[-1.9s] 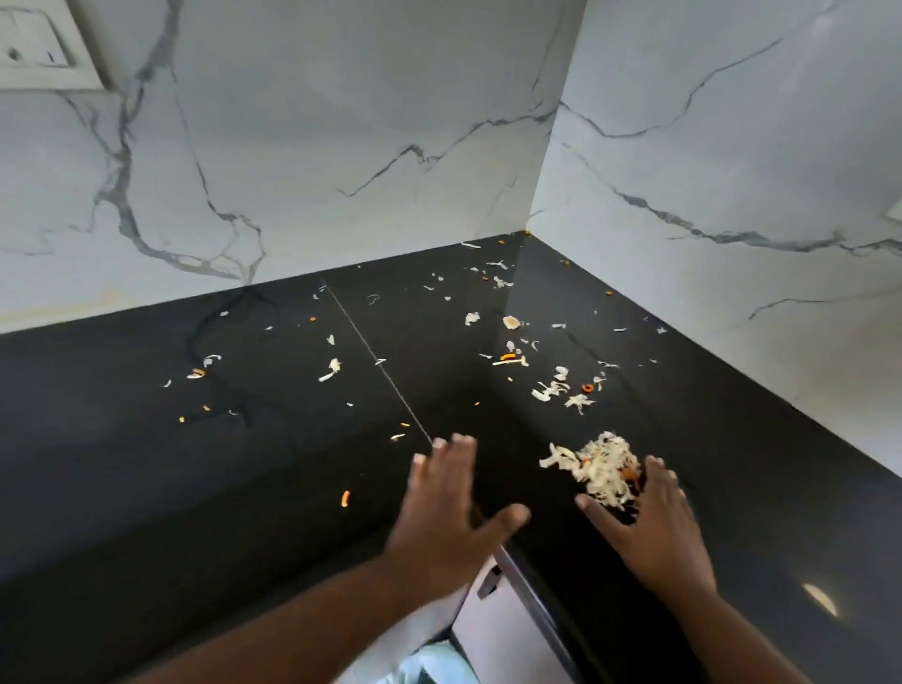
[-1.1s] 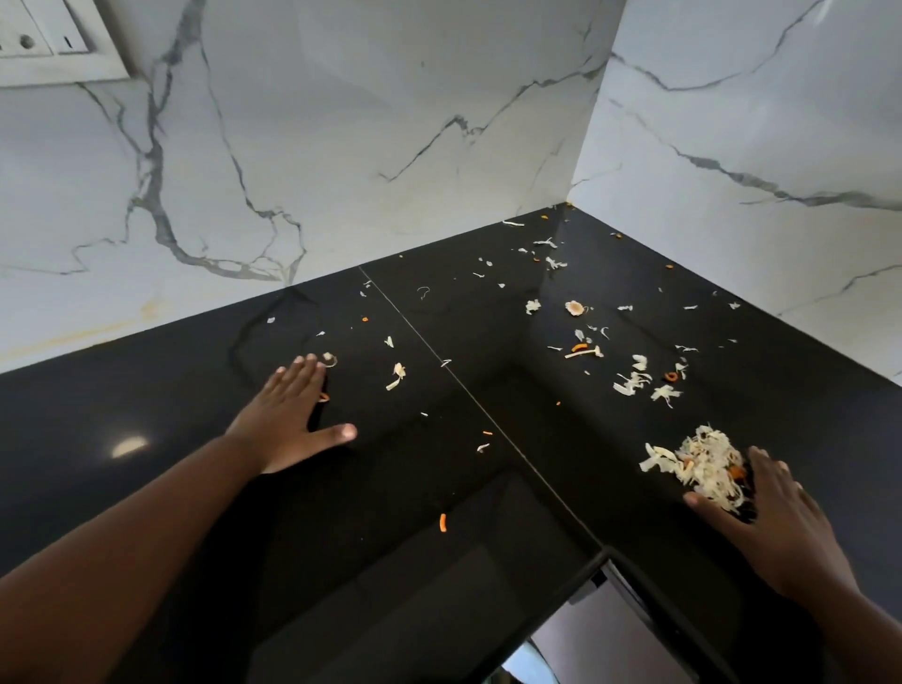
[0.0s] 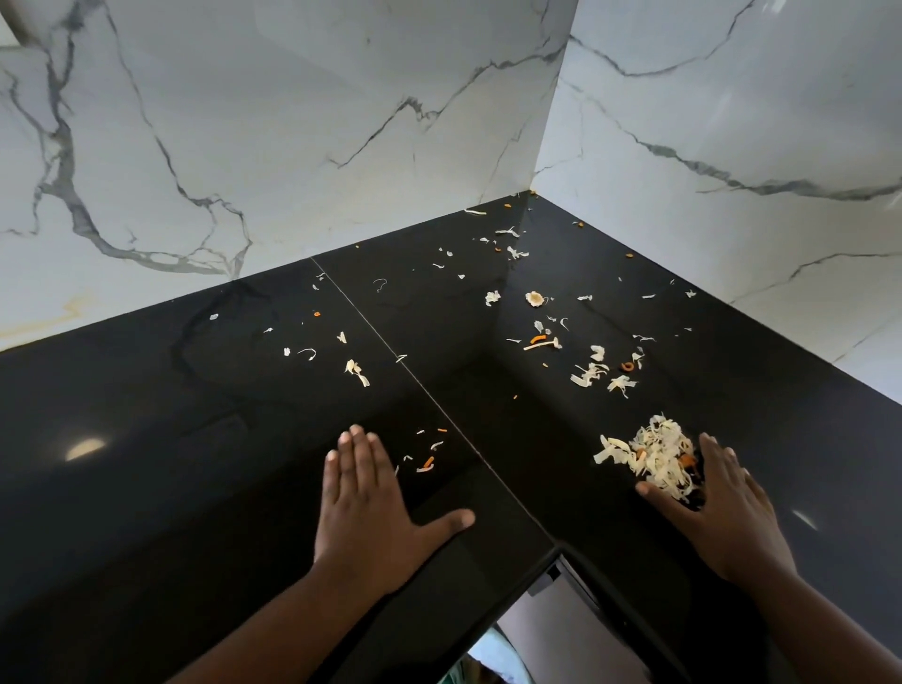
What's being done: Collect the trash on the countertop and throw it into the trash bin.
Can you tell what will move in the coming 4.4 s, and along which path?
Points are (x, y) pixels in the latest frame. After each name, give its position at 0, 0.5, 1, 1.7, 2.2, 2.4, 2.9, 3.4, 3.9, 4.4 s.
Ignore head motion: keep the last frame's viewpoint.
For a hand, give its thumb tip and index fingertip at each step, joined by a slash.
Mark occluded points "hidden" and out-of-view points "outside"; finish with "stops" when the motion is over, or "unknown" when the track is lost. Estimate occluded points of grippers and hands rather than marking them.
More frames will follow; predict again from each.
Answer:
pile of white vegetable peels: (658, 456) (658, 456) (658, 456) (658, 456) (658, 456) (658, 456) (651, 454) (577, 404) (600, 376) (600, 376)
left hand: (473, 504)/(365, 420) (592, 466)/(521, 376) (495, 387)/(459, 328) (362, 359)/(323, 306) (499, 419)/(469, 347) (440, 452)/(394, 351) (564, 471)/(512, 361) (627, 420)/(572, 336) (381, 384)/(321, 348) (348, 328)/(287, 297)
right hand: (641, 483)/(707, 430) (645, 482)/(712, 427) (647, 478)/(717, 424) (643, 479)/(712, 424) (644, 474)/(714, 420) (642, 481)/(714, 422) (623, 504)/(677, 398) (581, 435)/(609, 339) (561, 414)/(552, 381) (417, 323)/(449, 288)

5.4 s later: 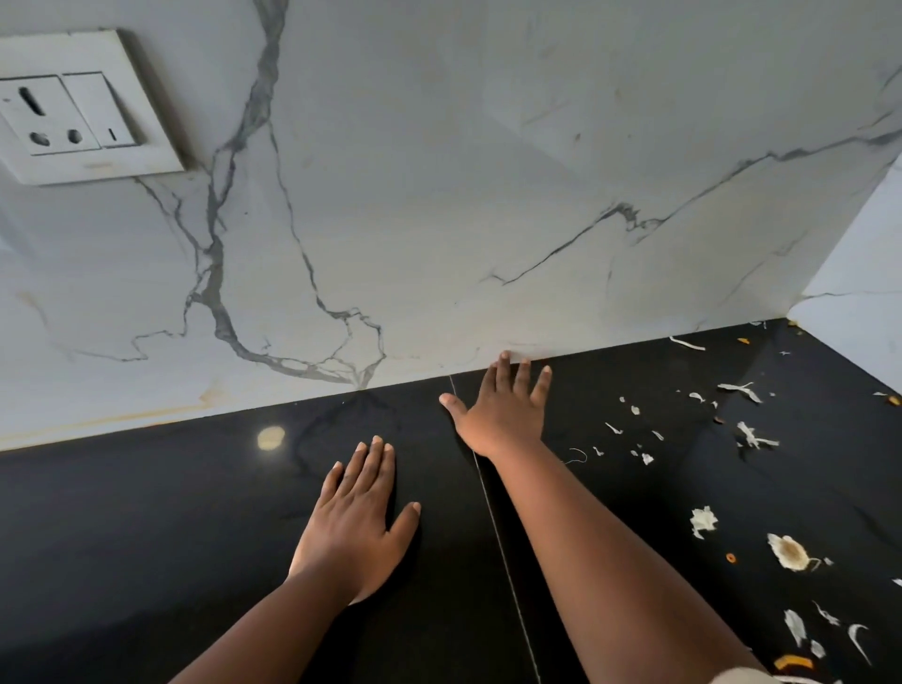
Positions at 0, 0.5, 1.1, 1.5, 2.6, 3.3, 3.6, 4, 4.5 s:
left hand: (412, 501)/(386, 432) (413, 495)/(385, 433) (412, 503)/(386, 432) (414, 496)/(389, 429) (563, 486)/(510, 429) (653, 461)/(606, 393) (649, 458)/(606, 395) (649, 458)/(604, 394) (641, 450)/(599, 391)
right hand: (445, 391)/(497, 359) (526, 469)/(623, 446) (552, 432)/(624, 394) (659, 339)/(689, 345) (781, 456)/(757, 429) (736, 330)/(776, 321) (793, 312)/(797, 340) (700, 354)/(709, 334) (684, 469)/(651, 442)

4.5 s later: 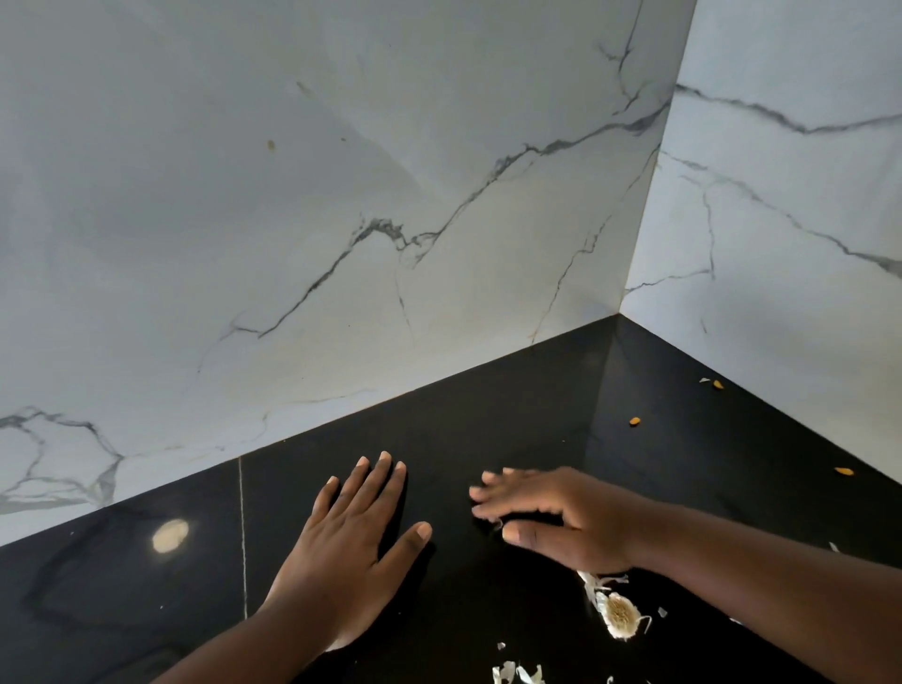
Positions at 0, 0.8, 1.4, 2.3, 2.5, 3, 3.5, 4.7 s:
left hand: (420, 530)/(403, 445) (416, 526)/(400, 447) (415, 526)/(400, 447) (424, 523)/(408, 458) (428, 566)/(426, 488) outside outside outside/(468, 635)
right hand: (501, 527)/(467, 498) (520, 556)/(493, 462) (679, 417)/(679, 383) outside outside outside unknown

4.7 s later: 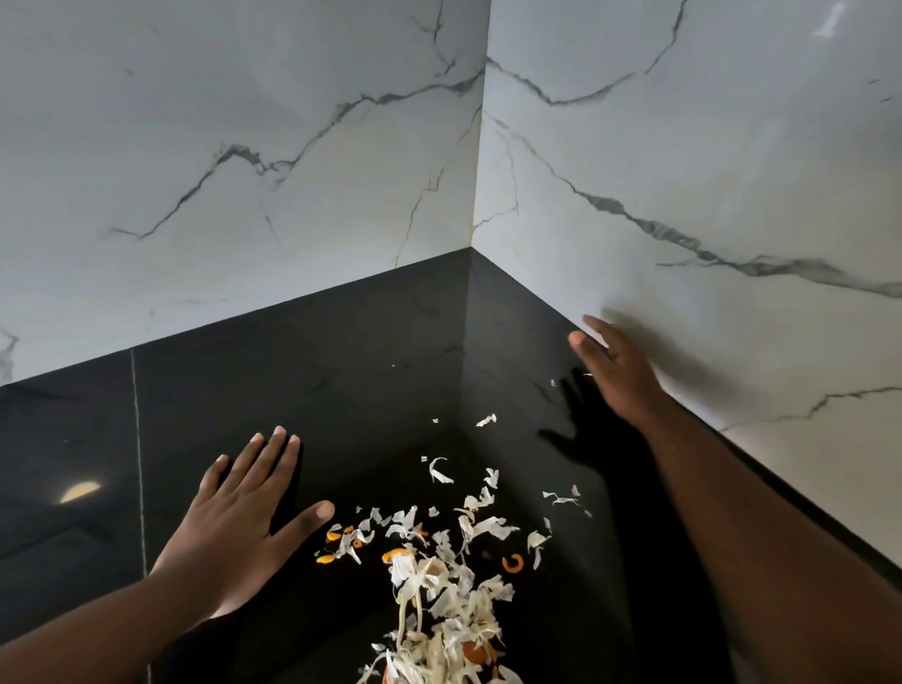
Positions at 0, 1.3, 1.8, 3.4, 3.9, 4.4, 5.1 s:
pile of white vegetable peels: (444, 613) (430, 638) (436, 649) outside outside outside outside
left hand: (320, 507)/(292, 426) (284, 492)/(284, 424) (293, 494)/(290, 425) outside/(443, 606) unknown
right hand: (565, 336)/(576, 322) (385, 527)/(367, 520) (433, 587)/(428, 459) outside/(426, 615) unknown

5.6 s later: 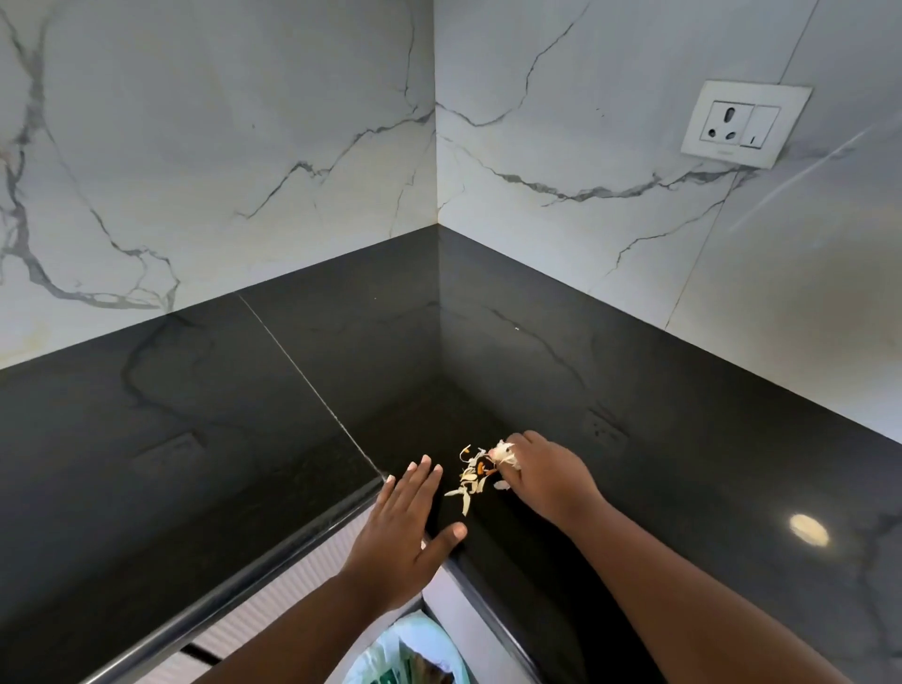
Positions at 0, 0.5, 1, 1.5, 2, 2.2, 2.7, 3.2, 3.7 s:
pile of white vegetable peels: (505, 456) (575, 425) (353, 646) outside outside outside outside hidden hidden
small bunch of orange and white scraps: (474, 474) (474, 474) (474, 474) (474, 474) (474, 474) (474, 474) (474, 474) (474, 474) (523, 473)
left hand: (461, 523)/(442, 458) (353, 522)/(374, 527) (361, 645)/(379, 663) (403, 682)/outside (386, 659)/(406, 683) (369, 677)/outside (401, 564)/(418, 576) (420, 559)/(403, 456) (538, 523)/(519, 440)
right hand: (497, 454)/(504, 437) (556, 404)/(554, 453) (337, 609)/(339, 662) (404, 670)/outside (430, 660)/(432, 680) (436, 675)/outside (397, 568)/(385, 568) (492, 579)/(615, 529) (506, 519)/(577, 441)

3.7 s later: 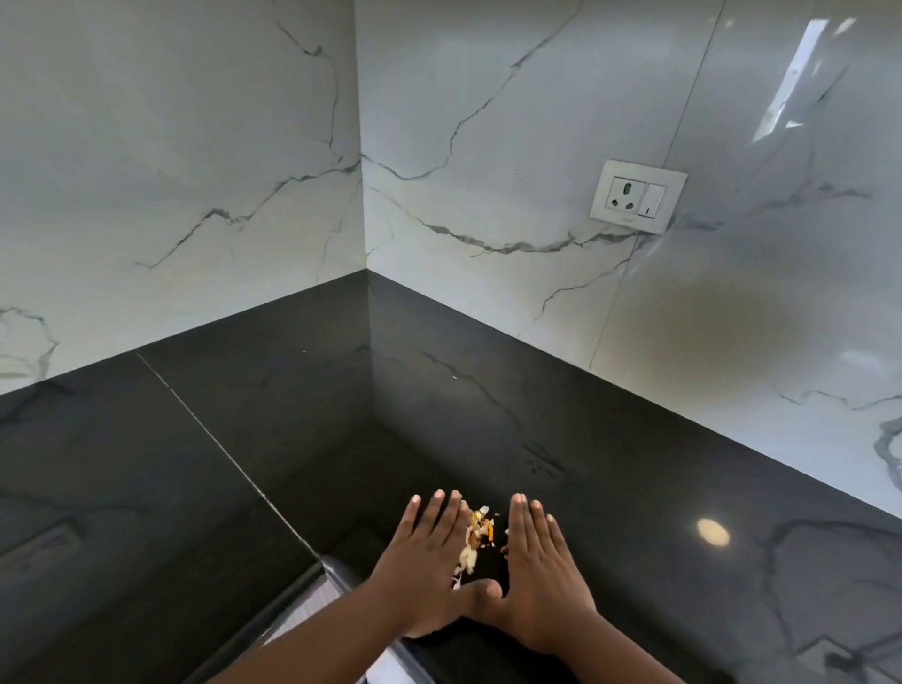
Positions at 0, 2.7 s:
small bunch of orange and white scraps: (478, 536) outside
left hand: (498, 589)/(469, 498) outside
right hand: (464, 588)/(526, 494) outside

